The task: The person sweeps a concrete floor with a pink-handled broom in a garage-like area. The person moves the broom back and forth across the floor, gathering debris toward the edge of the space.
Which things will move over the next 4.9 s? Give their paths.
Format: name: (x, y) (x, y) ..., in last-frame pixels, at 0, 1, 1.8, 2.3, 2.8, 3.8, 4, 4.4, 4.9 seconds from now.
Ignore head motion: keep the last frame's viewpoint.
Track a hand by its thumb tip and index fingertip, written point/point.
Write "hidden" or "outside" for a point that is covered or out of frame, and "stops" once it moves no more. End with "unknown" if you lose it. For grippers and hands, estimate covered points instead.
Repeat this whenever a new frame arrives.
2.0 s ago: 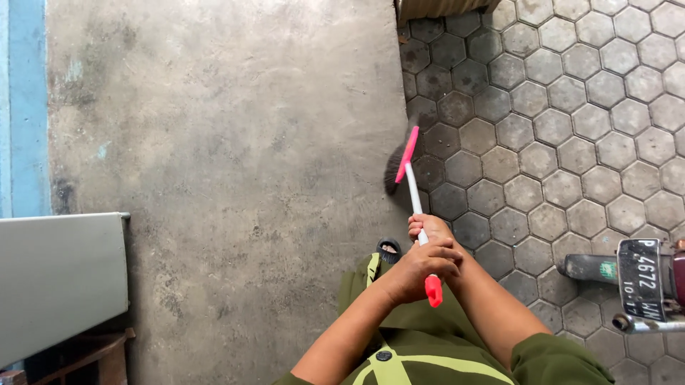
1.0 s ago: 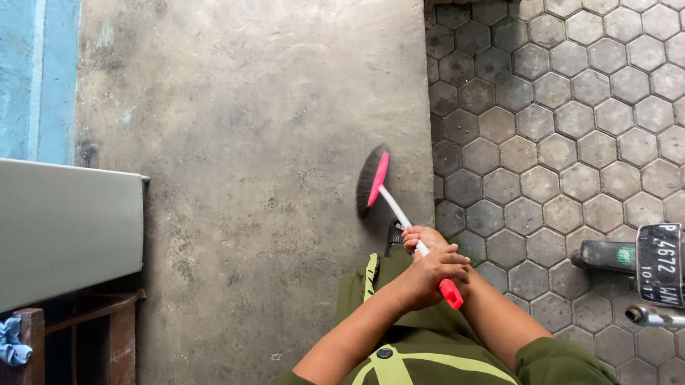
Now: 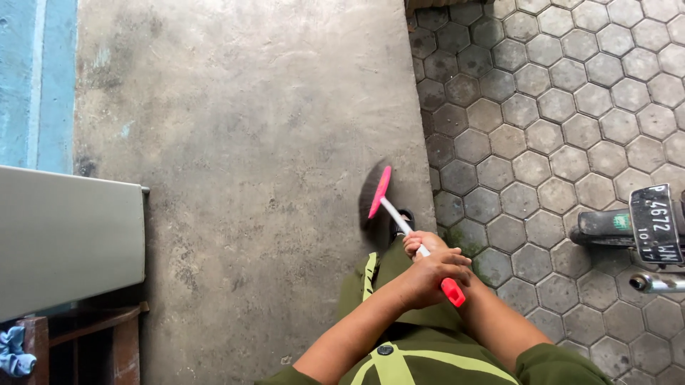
pink broom with white handle: (400, 221) (417, 239) (409, 249) (444, 242) (401, 261) (385, 279) (388, 284) (418, 267) (391, 298)
left hand: (458, 289)/(469, 284) (473, 310)/(498, 310) (474, 320)/(498, 314) (482, 317)/(494, 319) (474, 330)/(494, 322) (463, 350)/(478, 343) (454, 347)/(477, 342) (459, 369)/(474, 363) (463, 372)/(484, 368)
right hand: (406, 235)/(409, 236) (424, 252)/(427, 254) (415, 257)/(418, 261) (438, 252)/(440, 257) (408, 268)/(412, 272) (393, 285)/(397, 289) (397, 290)/(403, 292) (418, 279)/(423, 285) (400, 301)/(406, 305)

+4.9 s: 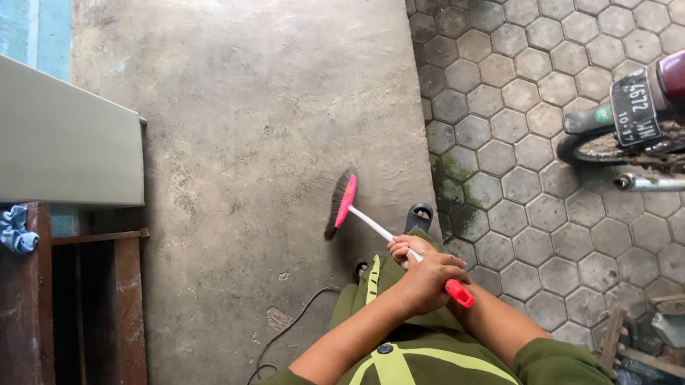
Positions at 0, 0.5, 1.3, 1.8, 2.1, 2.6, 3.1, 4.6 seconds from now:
pink broom with white handle: (381, 231) (426, 220) (438, 240) (404, 249) (424, 250) (415, 241) (354, 275) (359, 187)
left hand: (449, 287)/(469, 282) (470, 306)/(483, 307) (492, 322)/(508, 321) (483, 330)/(501, 326) (496, 323)/(507, 321) (469, 340)/(479, 333) (424, 328)/(440, 322) (393, 259)/(403, 256)
right hand: (390, 239)/(396, 241) (426, 236)/(430, 240) (438, 256)/(444, 258) (413, 258)/(415, 263) (429, 261)/(434, 263) (415, 253)/(419, 257) (365, 277)/(368, 279) (365, 206)/(365, 210)

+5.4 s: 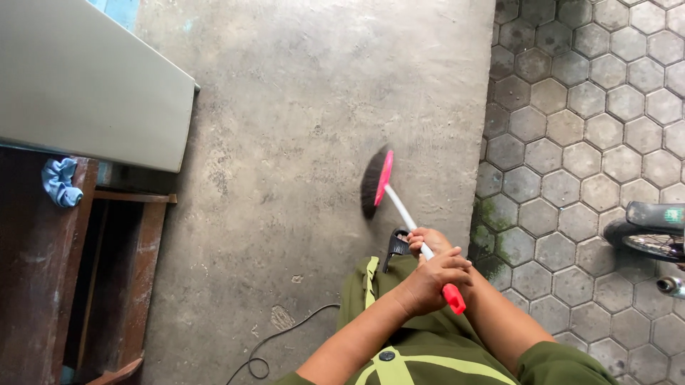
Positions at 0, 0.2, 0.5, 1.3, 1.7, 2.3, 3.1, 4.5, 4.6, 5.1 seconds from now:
pink broom with white handle: (407, 218) (418, 202) (388, 203) (418, 183) (379, 192) (413, 157) (397, 149) (419, 106) (407, 108) (443, 110)
left hand: (455, 286)/(469, 286) (450, 282)/(463, 286) (452, 280)/(464, 279) (459, 264)/(467, 262) (455, 247)/(459, 246) (430, 231)/(444, 229) (428, 217)/(436, 211) (467, 179)/(475, 169) (463, 176)/(472, 169) (471, 162)/(483, 162)
right hand: (410, 232)/(410, 233) (416, 221)/(420, 222) (396, 221)/(397, 225) (415, 199)/(416, 203) (387, 203)/(388, 205) (409, 179)/(409, 182) (398, 171)/(399, 174) (421, 130)/(421, 133) (412, 130)/(412, 132) (435, 136)/(434, 138)

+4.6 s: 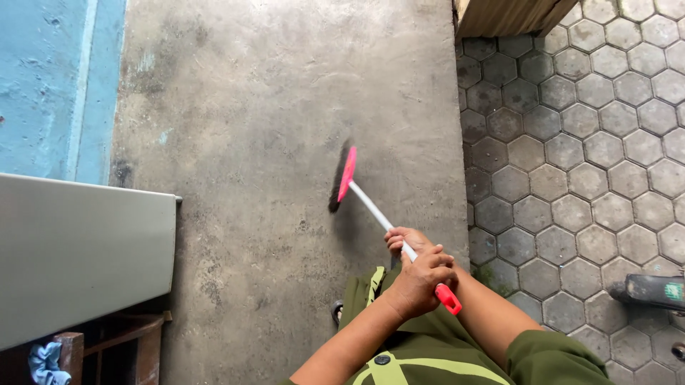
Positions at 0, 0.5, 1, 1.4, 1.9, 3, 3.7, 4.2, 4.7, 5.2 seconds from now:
pink broom with white handle: (380, 216) (415, 211) (398, 221) (421, 223) (398, 230) (401, 258) (477, 249) (426, 259) (479, 240) (427, 248)
left hand: (445, 288)/(453, 282) (451, 276)/(462, 279) (460, 289)/(471, 295) (469, 298)/(485, 293) (467, 310)/(452, 307) (494, 341)/(473, 333) (522, 340)/(498, 332) (530, 336)/(507, 329) (527, 326)/(505, 323) (516, 314)/(507, 311)
right hand: (389, 232)/(390, 234) (414, 226)/(413, 229) (404, 236)/(407, 237) (424, 239)/(427, 242) (402, 245)/(406, 249) (409, 268)/(416, 270) (461, 259)/(465, 262) (430, 266)/(433, 266) (463, 251)/(464, 255) (430, 257)/(429, 257)

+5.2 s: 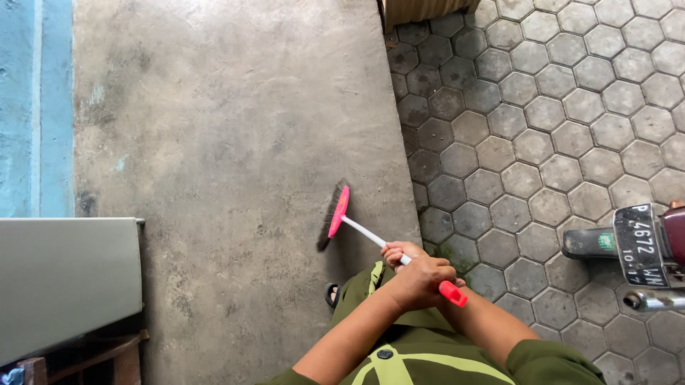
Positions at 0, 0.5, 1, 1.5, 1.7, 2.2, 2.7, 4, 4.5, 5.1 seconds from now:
pink broom with white handle: (375, 238) (417, 199) (362, 189) (405, 161) (389, 152) (365, 154) (390, 113) (358, 115) (399, 89) (343, 104)
left hand: (455, 285)/(447, 284) (465, 267)/(449, 268) (435, 240)/(435, 235) (428, 215)/(417, 217) (427, 219)/(415, 218) (418, 193)/(419, 186) (430, 170)/(422, 172) (422, 143)/(429, 138) (428, 118)/(418, 123) (403, 134)/(402, 135)
right hand: (384, 247)/(384, 247) (414, 215)/(414, 218) (374, 202)/(377, 204) (403, 184)/(405, 183) (390, 176)/(395, 177) (376, 169)/(379, 169) (392, 139)/(394, 141) (372, 136)/(376, 137) (399, 122)/(406, 123) (355, 124)/(359, 126)

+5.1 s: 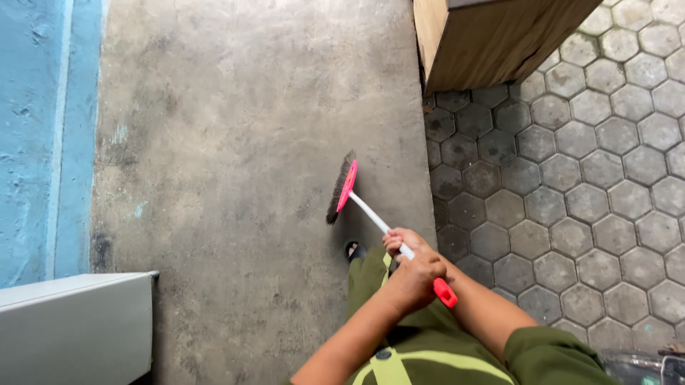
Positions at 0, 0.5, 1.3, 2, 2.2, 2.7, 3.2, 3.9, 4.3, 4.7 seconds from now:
pink broom with white handle: (378, 221) (434, 201) (394, 158) (411, 103) (405, 106) (439, 113) (374, 189) (423, 184) (380, 208) (432, 199)
left hand: (442, 279)/(441, 280) (458, 271)/(445, 269) (447, 205)/(454, 200) (451, 142)/(457, 139) (448, 132)/(450, 129) (461, 145)/(450, 147) (456, 232)/(437, 228) (465, 246)/(447, 244) (460, 251)/(440, 249) (474, 254)/(454, 252)
right hand: (386, 232)/(390, 235) (424, 219)/(427, 222) (399, 179)/(404, 181) (415, 129)/(417, 131) (408, 131)/(413, 132) (429, 143)/(432, 146) (383, 203)/(387, 205) (420, 205)/(424, 208) (389, 220)/(394, 221) (430, 220)/(435, 222)

